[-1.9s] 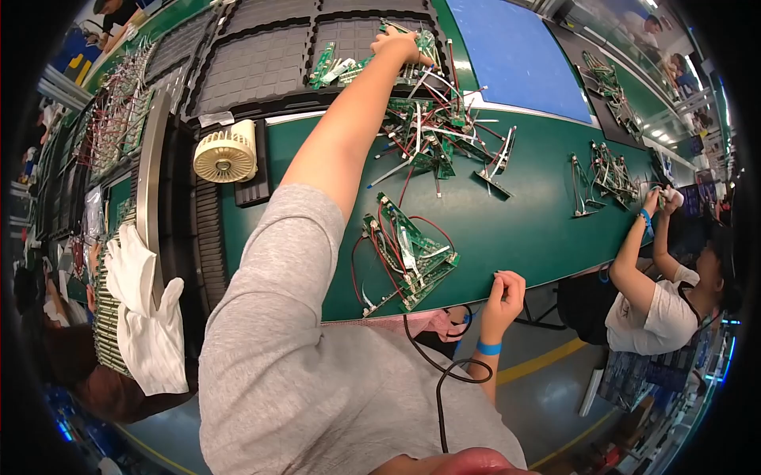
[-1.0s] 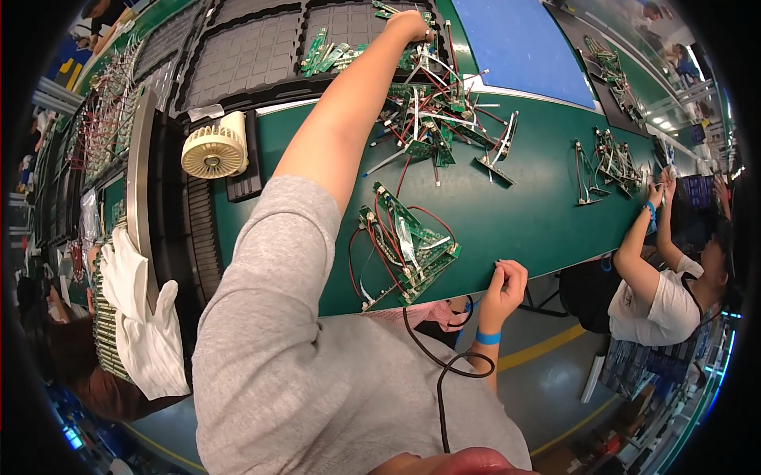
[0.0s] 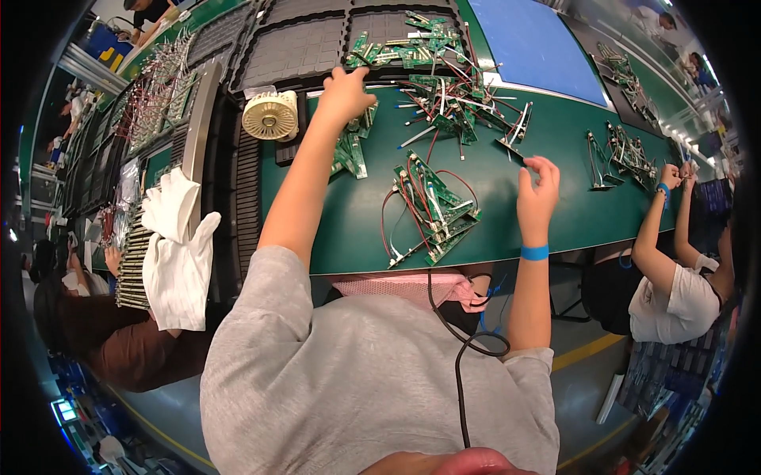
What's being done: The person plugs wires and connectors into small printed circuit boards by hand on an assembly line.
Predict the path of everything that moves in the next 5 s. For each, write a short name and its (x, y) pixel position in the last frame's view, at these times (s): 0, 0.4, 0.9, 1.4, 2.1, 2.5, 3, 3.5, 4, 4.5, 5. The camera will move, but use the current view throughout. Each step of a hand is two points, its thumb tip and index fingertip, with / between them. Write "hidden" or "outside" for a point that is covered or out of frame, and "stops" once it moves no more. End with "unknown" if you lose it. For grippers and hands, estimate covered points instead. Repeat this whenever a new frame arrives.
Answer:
bunch of green circuit boards: (353, 140) (338, 168) stops
small bunch of green circuit boards: (363, 53) (365, 48) (379, 50) (359, 113) (344, 122) stops
narrow green circuit board: hidden hidden hidden hidden (382, 69) (469, 161) (461, 189) (472, 194) (471, 199) (459, 200) (467, 217)
small green circuit board with red wire and ribbon cable: (511, 151) (512, 146) (514, 178) (516, 180) (513, 217) (491, 221) (493, 229) (472, 239) (478, 239) (481, 250) (477, 244)
left hand: (372, 97)/(364, 70) (416, 63)/(392, 42) (376, 51)/(384, 41) (368, 96)/(366, 87) (385, 76)/(382, 78) (461, 162)/(457, 163) (469, 191)/(470, 175) (467, 205)/(472, 186) (468, 210)/(471, 186) (463, 206)/(464, 184) (466, 225)/(472, 203)
right hand: (526, 170)/(529, 161) (512, 154)/(519, 133) (524, 165)/(528, 166) (524, 159)/(528, 156) (533, 179)/(522, 171) (499, 198)/(485, 191) (500, 197)/(490, 194) (493, 195)/(484, 203) (484, 198)/(479, 206) (479, 211)/(475, 211) (512, 186)/(517, 170)

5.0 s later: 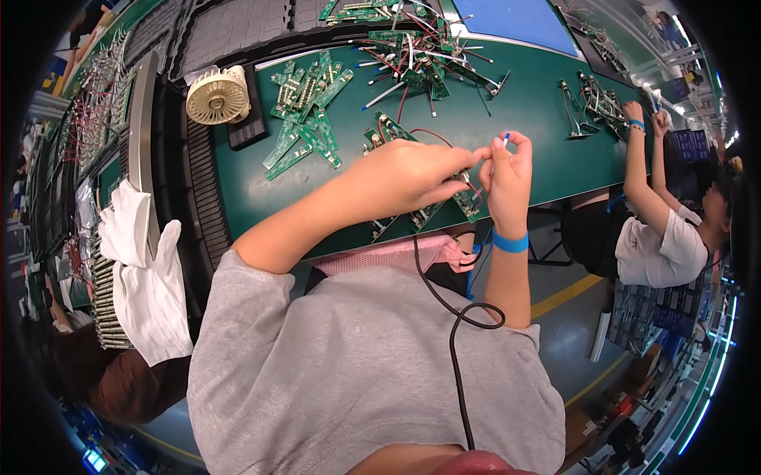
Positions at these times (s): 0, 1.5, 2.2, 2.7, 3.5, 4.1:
narrow green circuit board: (459, 178) (454, 151) (454, 149) (453, 149) (454, 149) (444, 152)
small green circuit board with red wire and ribbon cable: (468, 204) (457, 197) (457, 200) (456, 196) (464, 199) (452, 201)
left hand: (458, 186)/(463, 162) (452, 143)/(448, 128) (451, 141)/(448, 125) (448, 142)/(443, 125) (455, 151)/(447, 132) (449, 157)/(445, 132)
right hand: (497, 140)/(499, 124) (466, 153)/(459, 161) (467, 153)/(459, 159) (462, 153)/(456, 158) (467, 155)/(461, 160) (458, 163)/(454, 161)

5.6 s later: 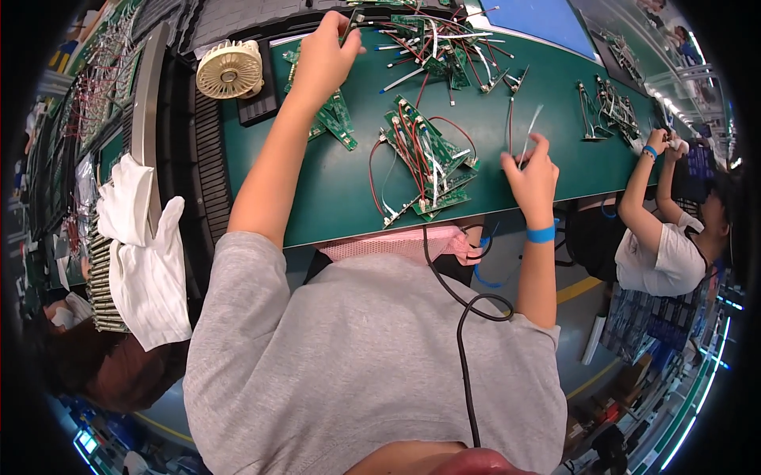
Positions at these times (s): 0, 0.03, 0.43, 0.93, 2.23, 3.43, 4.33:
narrow green circuit board: (351, 28) (351, 26) (437, 75) (477, 127) (461, 151) (476, 172) (475, 150)
small green circuit board with red wire and ribbon cable: (514, 164) (511, 166) (514, 175) (489, 188) (486, 195) (486, 192) (476, 198)
left hand: (357, 34)/(349, 29) (362, 32)/(354, 27) (437, 70)/(446, 79) (478, 139)/(493, 124) (463, 165)/(458, 140) (485, 195)/(470, 168) (470, 111)/(463, 122)
right hand: (507, 150)/(532, 132) (509, 146)/(535, 130) (514, 115)/(517, 116) (504, 142)/(497, 139) (480, 163)/(483, 159) (503, 132)/(503, 105) (493, 159)/(489, 163)

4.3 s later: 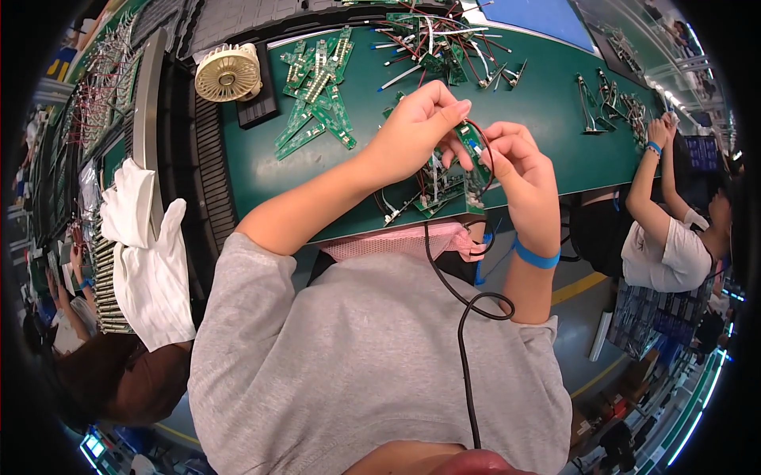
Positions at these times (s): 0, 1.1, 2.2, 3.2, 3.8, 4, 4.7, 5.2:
narrow green circuit board: hidden hidden hidden (347, 41) (346, 40) (343, 31) (409, 110) (426, 110)
small green circuit board with red wire and ribbon cable: hidden hidden hidden (518, 78) (516, 117) (509, 135) (472, 158) (474, 172)
left hand: (466, 105)/(459, 117) (468, 110)/(461, 122) (478, 136)/(468, 122) (356, 63)/(344, 51) (344, 62)/(342, 53) (348, 37)/(350, 30) (429, 68)/(453, 83) (443, 87)/(462, 90)
right hand: (491, 153)/(487, 157) (485, 149)/(483, 156) (487, 144)/(485, 145) (479, 54)/(487, 45) (521, 80)/(513, 83) (526, 96)/(516, 92) (457, 105)/(451, 105) (459, 113)/(456, 119)

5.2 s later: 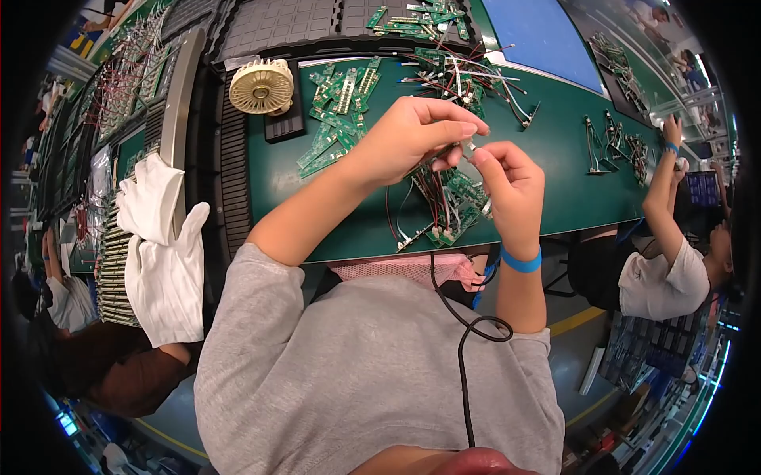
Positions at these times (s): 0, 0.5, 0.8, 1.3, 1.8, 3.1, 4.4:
narrow green circuit board: (449, 148) (461, 146) (468, 144) (465, 159) (463, 123) (475, 148) (477, 148)
small green circuit board with red wire and ribbon cable: (486, 208) (467, 197) (475, 195) (481, 212) (475, 195) (479, 214) (482, 211)
left hand: (468, 129)/(483, 132) (472, 139)/(486, 118) (472, 155)/(486, 125) (463, 169)/(470, 145) (467, 143)/(474, 114) (471, 128)/(466, 118) (471, 131)/(465, 117)
right hand: (478, 154)/(475, 159) (477, 146)/(475, 152) (487, 148)/(484, 157) (481, 164)/(479, 173) (509, 147)/(498, 129) (492, 150)/(485, 158) (492, 154)/(487, 160)

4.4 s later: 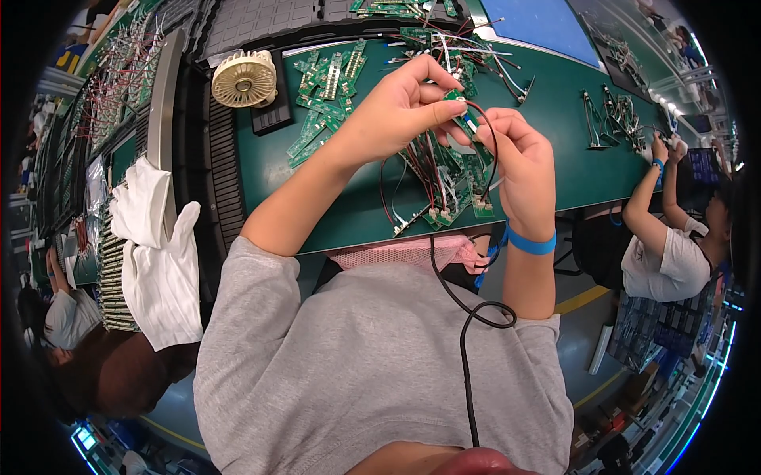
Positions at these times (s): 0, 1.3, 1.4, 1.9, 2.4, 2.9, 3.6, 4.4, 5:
narrow green circuit board: hidden hidden hidden (331, 48) (452, 68) (482, 96) (492, 101) (505, 123) (463, 142)
small green circuit board with red wire and ribbon cable: hidden (428, 40) (433, 41) (489, 147) (511, 173) (496, 184) (487, 177) (489, 177) (482, 207)
left hand: (461, 106)/(454, 93) (360, 75)/(349, 60) (355, 72)/(347, 66) (353, 47)/(341, 49) (412, 51)/(422, 57) (460, 107)/(481, 86) (461, 118)/(484, 93) (476, 164)/(503, 126) (458, 148)/(469, 123)
right hand: (486, 129)/(481, 136) (461, 73)/(460, 66) (483, 68)/(481, 63) (545, 102)/(528, 93) (534, 93)/(499, 97) (510, 103)/(490, 116) (518, 111)/(504, 119) (521, 124)/(512, 141) (476, 143)/(487, 160)

